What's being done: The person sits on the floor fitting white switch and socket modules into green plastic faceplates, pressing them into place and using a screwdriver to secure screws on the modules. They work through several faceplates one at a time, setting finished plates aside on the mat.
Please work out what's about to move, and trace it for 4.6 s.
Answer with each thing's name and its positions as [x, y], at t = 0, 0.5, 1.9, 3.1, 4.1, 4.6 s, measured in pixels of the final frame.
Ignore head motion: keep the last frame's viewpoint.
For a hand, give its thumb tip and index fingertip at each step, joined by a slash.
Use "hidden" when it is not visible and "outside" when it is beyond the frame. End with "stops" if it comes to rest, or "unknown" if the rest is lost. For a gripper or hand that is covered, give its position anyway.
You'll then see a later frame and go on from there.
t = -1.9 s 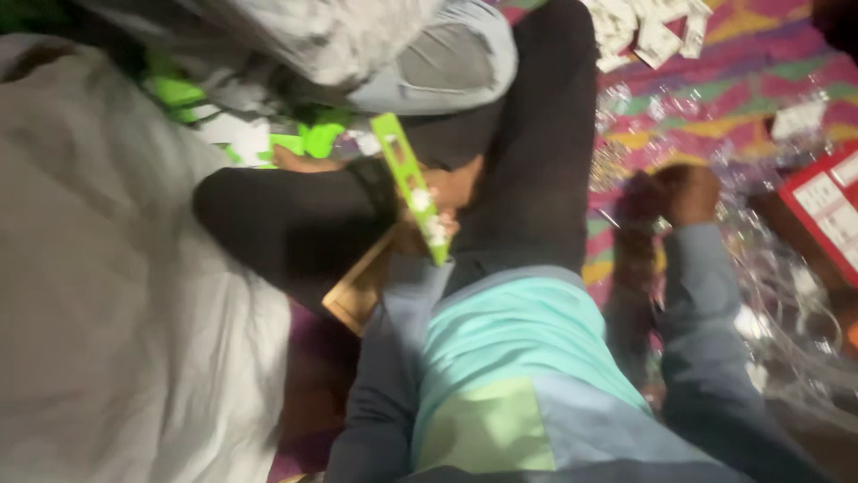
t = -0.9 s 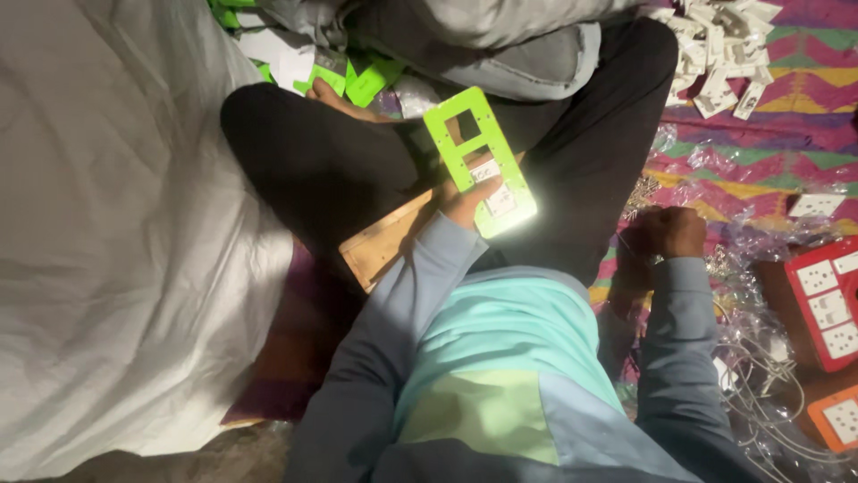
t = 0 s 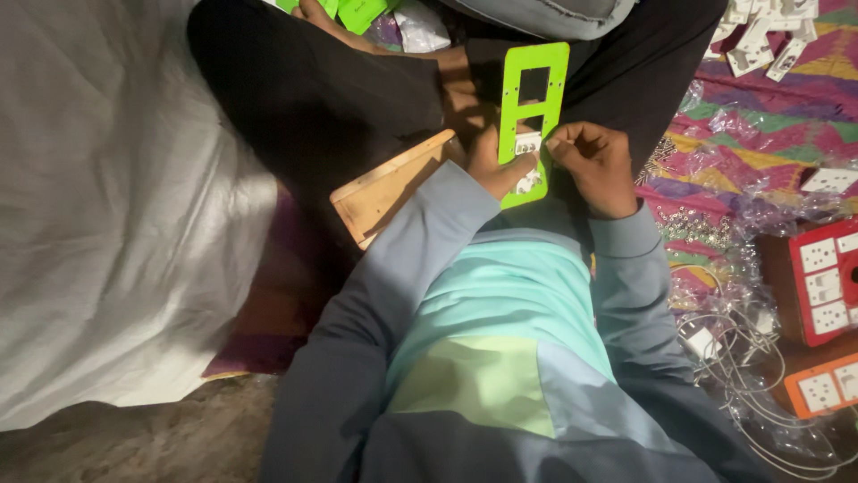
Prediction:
green plastic faceplate with white modules: [531, 126] [517, 129] [511, 135] stops
left hand: [535, 156]/[531, 138] [527, 158]/[526, 139] [520, 159]/[518, 136] stops
right hand: [553, 143]/[552, 147] [545, 150]/[543, 149] [532, 157]/[545, 140] [534, 162]/[542, 142] [531, 166]/[539, 141] [529, 164]/[532, 142]

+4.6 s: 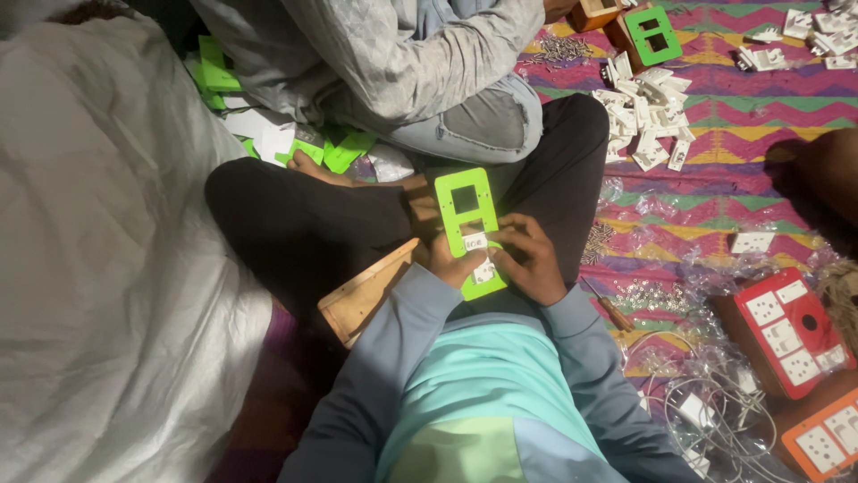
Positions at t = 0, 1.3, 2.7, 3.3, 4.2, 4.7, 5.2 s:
green plastic faceplate with white modules: [472, 233] [463, 231] [471, 233] [463, 229] [451, 224] [463, 228] [435, 220]
left hand: [483, 253]/[481, 238] [475, 252]/[473, 228] [481, 252]/[482, 234] [471, 250]/[469, 228] [465, 241]/[465, 209] [473, 241]/[468, 212] [450, 228]/[443, 209]
right hand: [493, 253]/[491, 235] [487, 254]/[485, 236] [509, 448]/[550, 445] [516, 337]/[534, 334] [460, 272]/[465, 223] [480, 262]/[471, 215] [502, 252]/[475, 221]

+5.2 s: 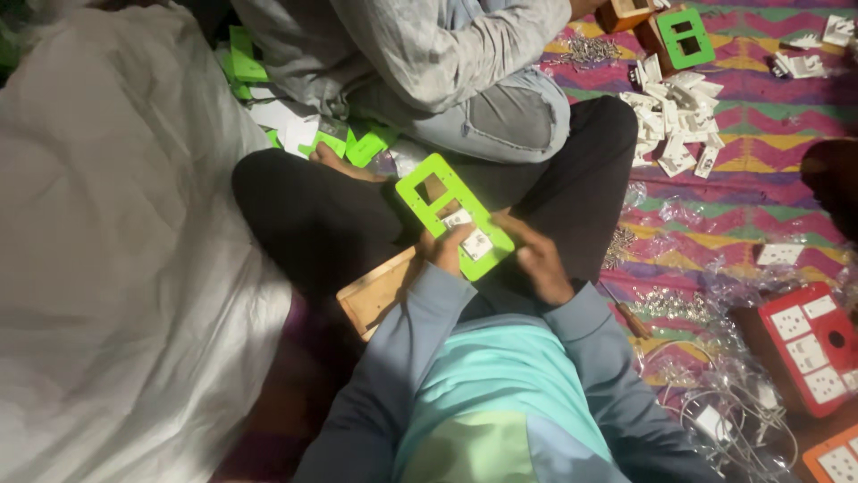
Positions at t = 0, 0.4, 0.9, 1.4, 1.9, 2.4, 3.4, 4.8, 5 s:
green plastic faceplate with white modules: [454, 217] [460, 222] [426, 195] [529, 207] [529, 216] [526, 218] [534, 221] [524, 214] [518, 216]
left hand: [469, 226]/[462, 207] [474, 232]/[468, 213] [453, 222]/[435, 184] [535, 242]/[517, 200] [544, 257]/[523, 213] [524, 242]/[518, 210] [529, 265]/[530, 227] [503, 244]/[507, 221] [500, 238]/[500, 223]
right hand: [523, 252]/[496, 220] [545, 177]/[530, 149] [623, 238]/[627, 231] [626, 245]/[626, 238] [655, 229]/[657, 231] [537, 243]/[537, 233] [539, 253]/[538, 246] [662, 283]/[670, 280] [632, 313]/[662, 318]

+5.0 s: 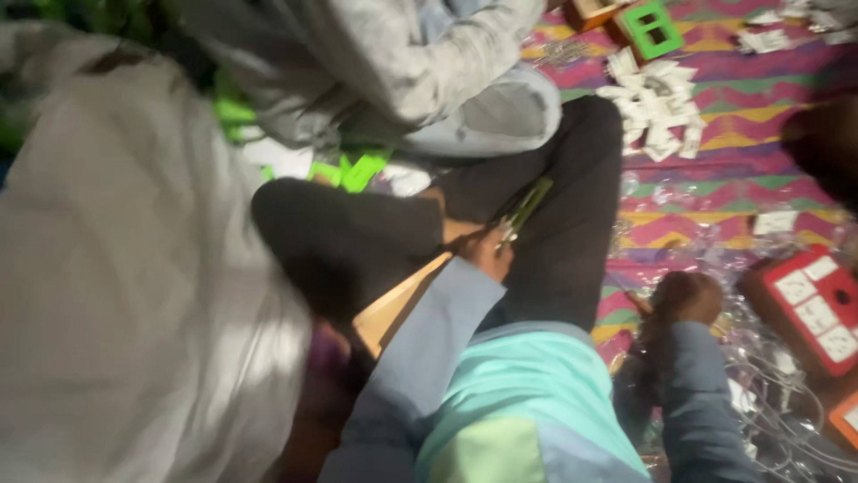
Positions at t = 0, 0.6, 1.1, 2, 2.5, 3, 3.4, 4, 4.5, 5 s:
green plastic faceplate with white modules: [519, 219] [491, 207] [530, 203] [530, 197] [517, 208] [509, 214] [504, 212] [503, 214] [510, 211] [512, 208]
left hand: [504, 242]/[502, 228] [477, 226]/[476, 221] [512, 236]/[511, 226] [513, 235]/[513, 224] [498, 232]/[495, 226] [498, 233]/[493, 227] [493, 232]/[486, 223] [490, 230]/[488, 219] [498, 230]/[489, 213] [502, 227]/[493, 208]
right hand: [643, 299]/[674, 300] [672, 257]/[691, 255] [527, 231]/[534, 224] [512, 225]/[512, 218] [507, 212]/[516, 201] [504, 221]/[508, 199] [497, 223]/[500, 215] [499, 227]/[499, 214] [505, 231]/[504, 213] [512, 232]/[506, 217]

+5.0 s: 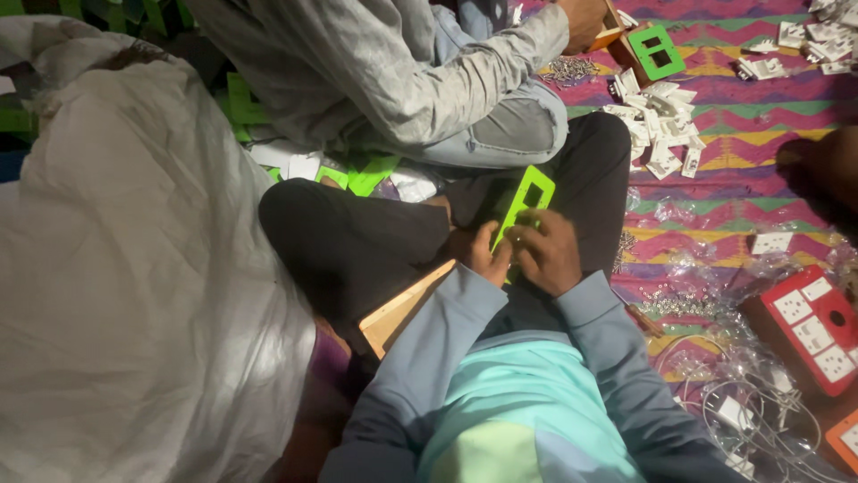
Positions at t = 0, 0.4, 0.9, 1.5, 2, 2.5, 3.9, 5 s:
green plastic faceplate with white modules: [519, 221] [522, 223] [523, 223] [522, 223] [522, 224] [521, 224] [521, 223] [535, 240]
left hand: [507, 240]/[498, 221] [508, 242]/[500, 223] [510, 242]/[500, 221] [510, 244]/[500, 223] [509, 244]/[498, 223] [508, 244]/[497, 223] [509, 244]/[498, 223] [522, 275]/[522, 245]
right hand: [520, 246]/[515, 230] [532, 235]/[527, 222] [528, 237]/[525, 221] [522, 240]/[518, 224] [517, 241]/[513, 227] [517, 243]/[515, 231] [515, 245]/[514, 234] [620, 261]/[634, 251]

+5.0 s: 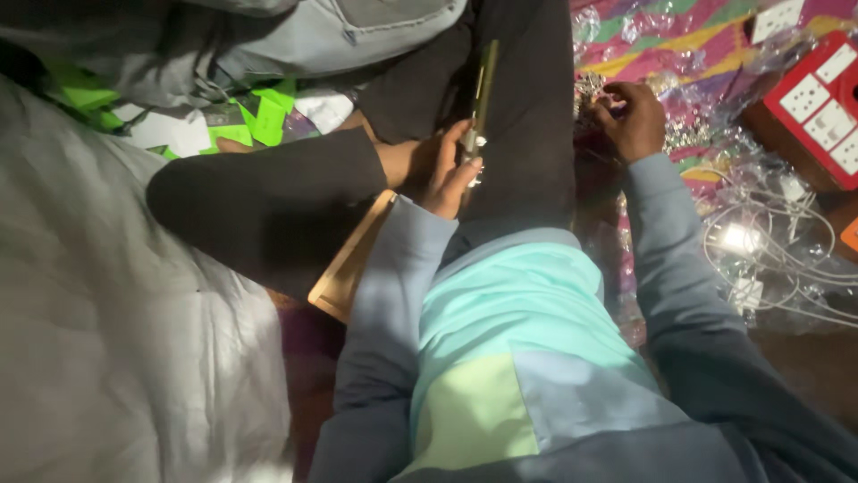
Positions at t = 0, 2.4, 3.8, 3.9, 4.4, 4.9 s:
green plastic faceplate with white modules: [480, 118] [479, 128] [498, 121] [500, 121] [498, 124] [495, 128]
left hand: [476, 166]/[468, 129] [476, 141]/[456, 120] [512, 144]/[488, 101] [511, 140]/[486, 99] [517, 152]/[482, 98] [506, 152]/[469, 115]

